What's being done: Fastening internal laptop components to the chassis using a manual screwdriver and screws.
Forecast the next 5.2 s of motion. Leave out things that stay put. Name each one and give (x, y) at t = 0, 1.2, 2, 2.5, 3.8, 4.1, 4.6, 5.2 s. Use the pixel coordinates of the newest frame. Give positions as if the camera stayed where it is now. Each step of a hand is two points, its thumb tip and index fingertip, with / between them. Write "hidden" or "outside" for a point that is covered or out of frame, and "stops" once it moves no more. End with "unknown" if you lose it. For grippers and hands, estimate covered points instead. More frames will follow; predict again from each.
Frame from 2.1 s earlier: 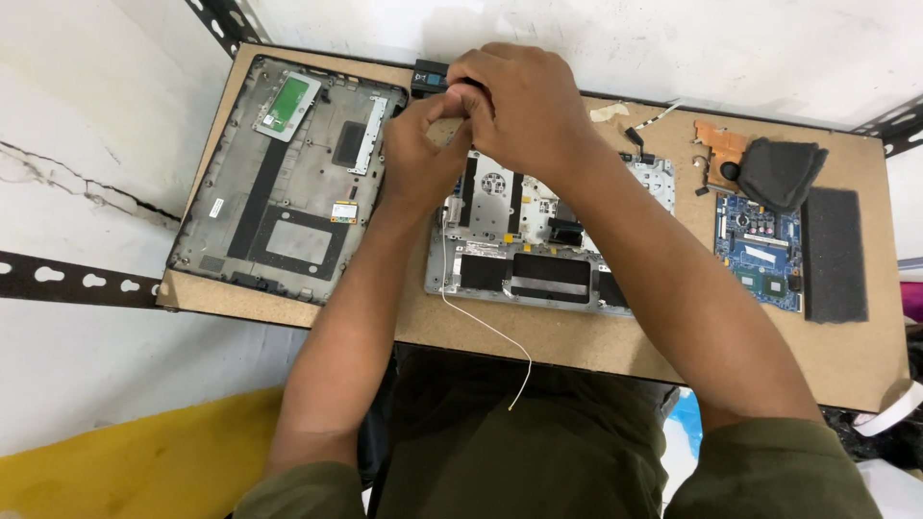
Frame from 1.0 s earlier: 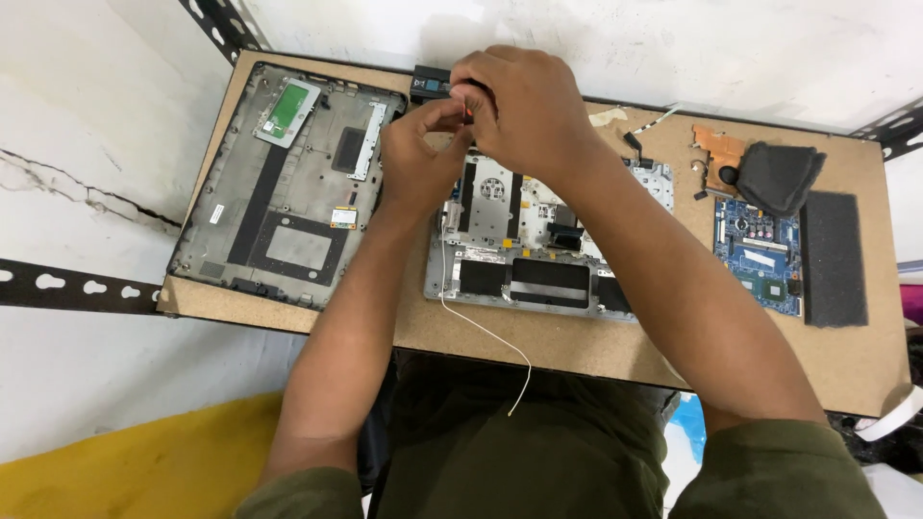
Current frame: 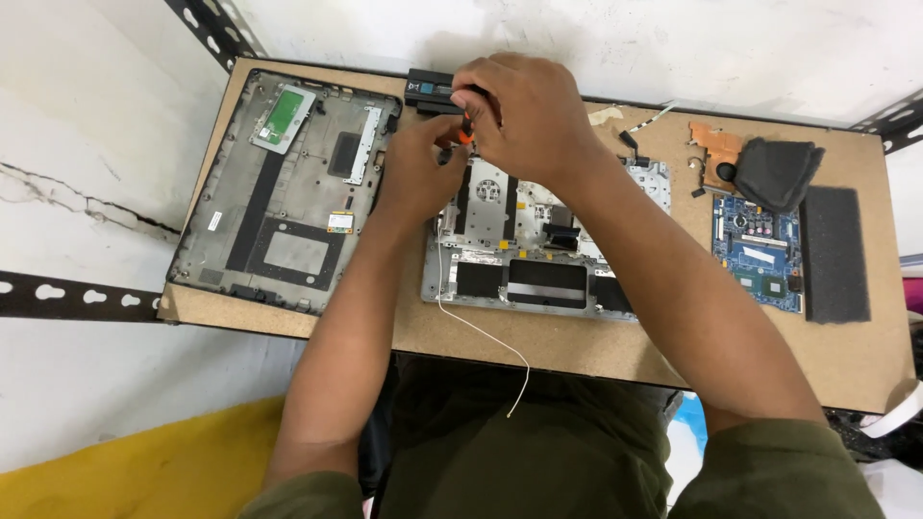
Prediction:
orange and black screwdriver: (466, 127) (466, 129) (464, 115) (466, 115) (469, 108) (487, 107) (522, 105) (576, 103)
left hand: (463, 146)/(473, 127) (467, 146)/(483, 137) (461, 143)/(466, 160) (466, 139)/(475, 147) (472, 132)/(478, 108) (486, 136)/(474, 121) (492, 164)/(487, 124) (495, 160)/(496, 157)
right hand: (462, 94)/(459, 96) (459, 99)/(459, 100) (453, 92)/(454, 101) (461, 89)/(458, 89) (464, 77)/(468, 95) (482, 69)/(487, 85) (527, 55)/(521, 71) (607, 51)/(591, 75)

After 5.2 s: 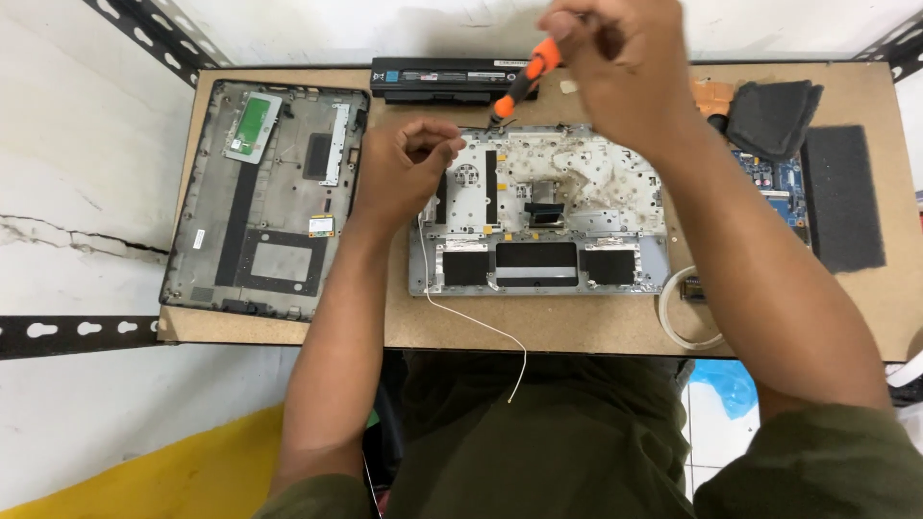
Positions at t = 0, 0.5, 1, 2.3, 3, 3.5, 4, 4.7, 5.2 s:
orange and black screwdriver: (531, 72) (704, 78) (760, 80) (775, 78) (775, 79) (750, 86) (735, 90) (725, 100) (618, 132)
thin white tape roll: (695, 307) (695, 307) (695, 307) (695, 307) (744, 301) outside outside outside outside
left hand: (462, 143)/(463, 139) (568, 202)/(582, 207) (672, 207)/(697, 216) (685, 220)/(711, 207) (706, 268)/(694, 260) outside outside (838, 163)/(877, 154) (551, 155)/(558, 134)
right hand: (552, 11)/(543, 39) (787, 20)/(764, 46) (862, 43)/(839, 63) (876, 43)/(852, 61) (864, 47)/(850, 60) (816, 69)/(817, 79) (817, 59)/(799, 74) (794, 108)/(802, 88) (685, 124)/(674, 127)

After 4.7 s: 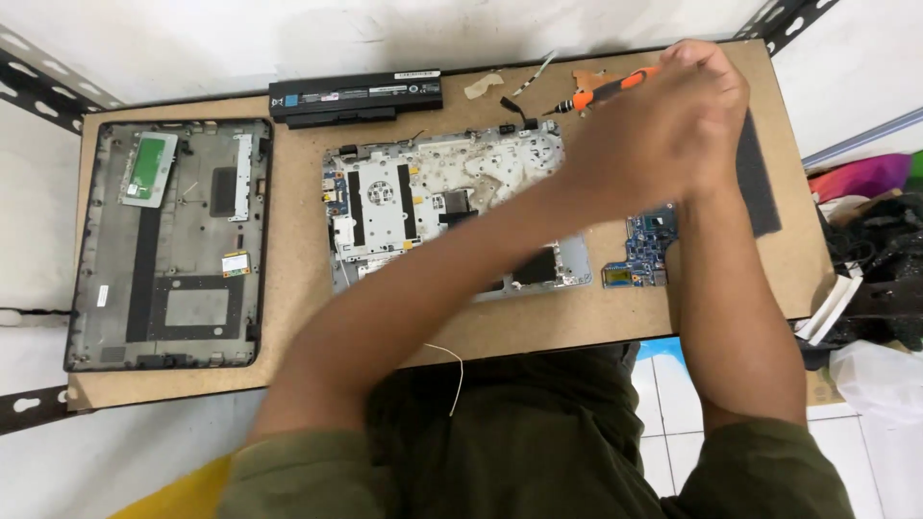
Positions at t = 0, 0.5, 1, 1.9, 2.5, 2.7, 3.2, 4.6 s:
orange and black screwdriver: (609, 89) (510, 131) (488, 156) (600, 91) (619, 134) (558, 127) (303, 141) (292, 139)
left hand: (703, 142)/(736, 129) (449, 162)/(453, 139) (438, 173)/(430, 184) (367, 144)/(357, 127) (313, 143)/(329, 143) (313, 146)/(333, 148) (298, 123)/(304, 156) (255, 103)/(284, 151)
right hand: (670, 90)/(673, 71) (569, 117)/(561, 121) (547, 144)/(540, 147) (632, 74)/(636, 82) (659, 65)/(636, 96) (580, 62)/(573, 93) (283, 124)/(306, 125) (261, 121)/(286, 121)

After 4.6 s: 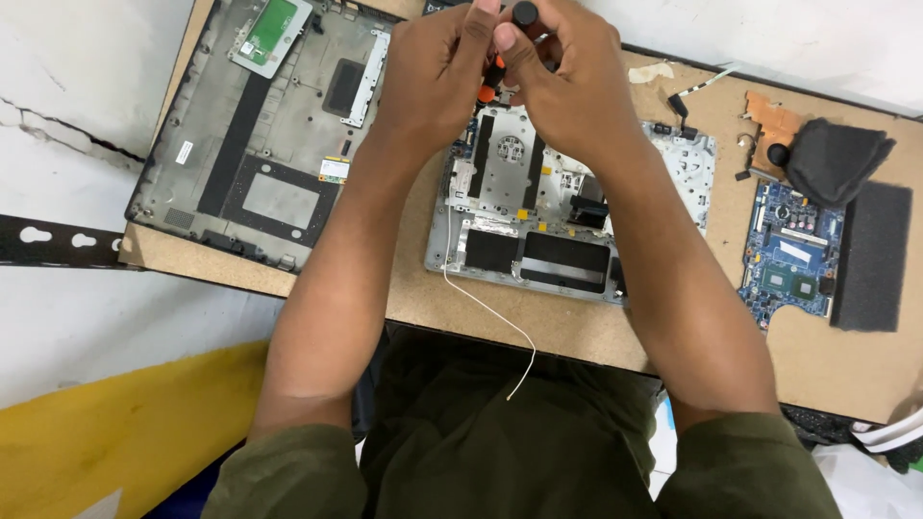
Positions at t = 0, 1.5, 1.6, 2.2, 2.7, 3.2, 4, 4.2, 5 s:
left hand: (488, 4)/(471, 70) (478, 9)/(469, 70) (466, 28)/(487, 61) (496, 49)/(498, 76) (510, 43)/(471, 72) (494, 57)/(464, 78) (491, 63)/(479, 78) (484, 63)/(468, 77) (511, 68)/(474, 84)
right hand: (498, 28)/(493, 37) (489, 27)/(492, 34) (490, 26)/outside (487, 27)/outside (478, 28)/(475, 7) (474, 27)/(473, 14) (478, 19)/(479, 33) (476, 20)/(475, 32) (481, 29)/(486, 28)

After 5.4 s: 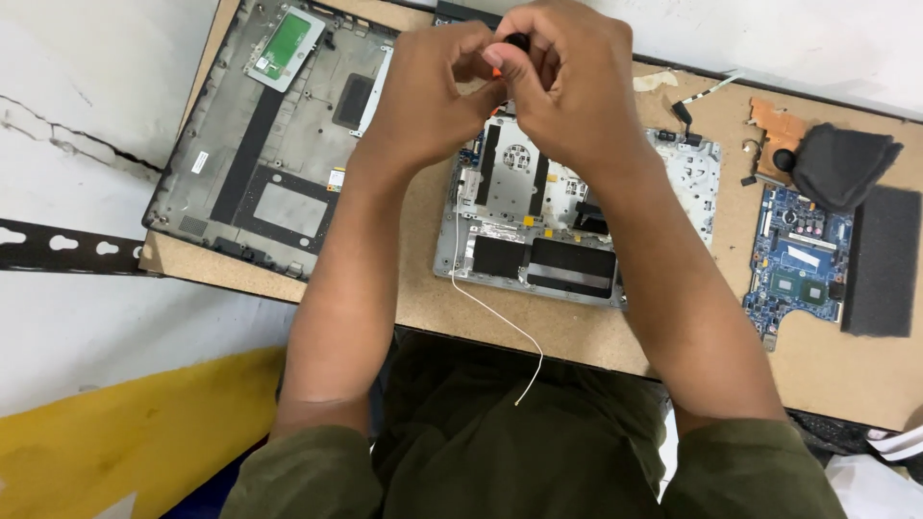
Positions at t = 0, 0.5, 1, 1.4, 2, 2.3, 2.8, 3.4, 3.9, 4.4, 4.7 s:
left hand: (516, 74)/(488, 90) (501, 82)/(472, 82) (506, 68)/(472, 80) (509, 68)/(513, 50) (517, 74)/(510, 33) (517, 67)/(503, 62) (516, 71)/(500, 88) (514, 83)/(530, 74) (508, 84)/(514, 97) (505, 82)/(522, 79) (509, 83)/(523, 75)
right hand: (485, 44)/(494, 54) (472, 55)/(481, 57) (465, 54)/(478, 56) (474, 51)/(488, 54) (477, 50)/(492, 55) (478, 51)/(490, 58) (480, 51)/(492, 58) stops

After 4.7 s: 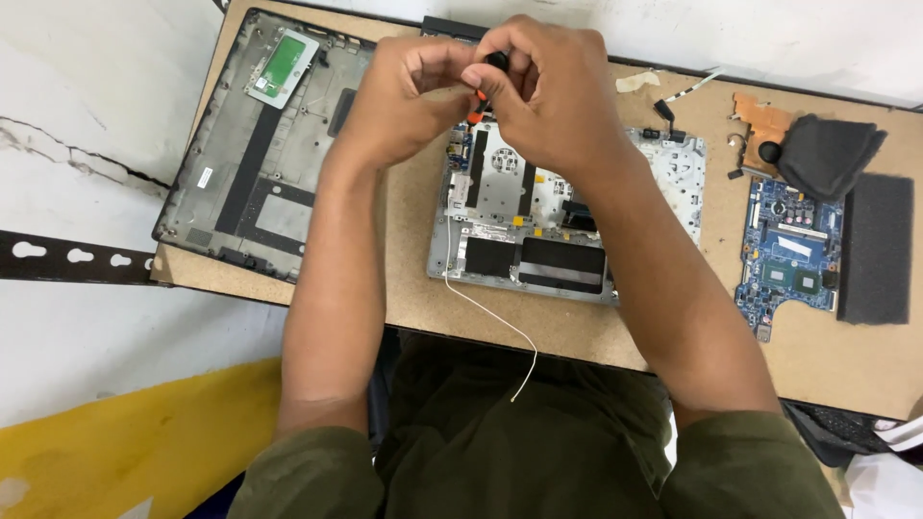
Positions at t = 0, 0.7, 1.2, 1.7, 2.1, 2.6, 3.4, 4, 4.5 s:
left hand: (488, 91)/(500, 84) (506, 91)/(488, 94) (504, 87)/(488, 86) (499, 78)/(510, 71) (508, 80)/(487, 68) (507, 81)/(520, 71) (504, 97)/(498, 85) (506, 91)/(522, 79) (513, 89)/(508, 80)
right hand: (460, 68)/(474, 73) (473, 57)/(489, 69) (473, 57)/(486, 64) (473, 58)/(489, 66) (475, 58)/(492, 65) (480, 53)/(500, 67) (483, 56)/(497, 65) stops

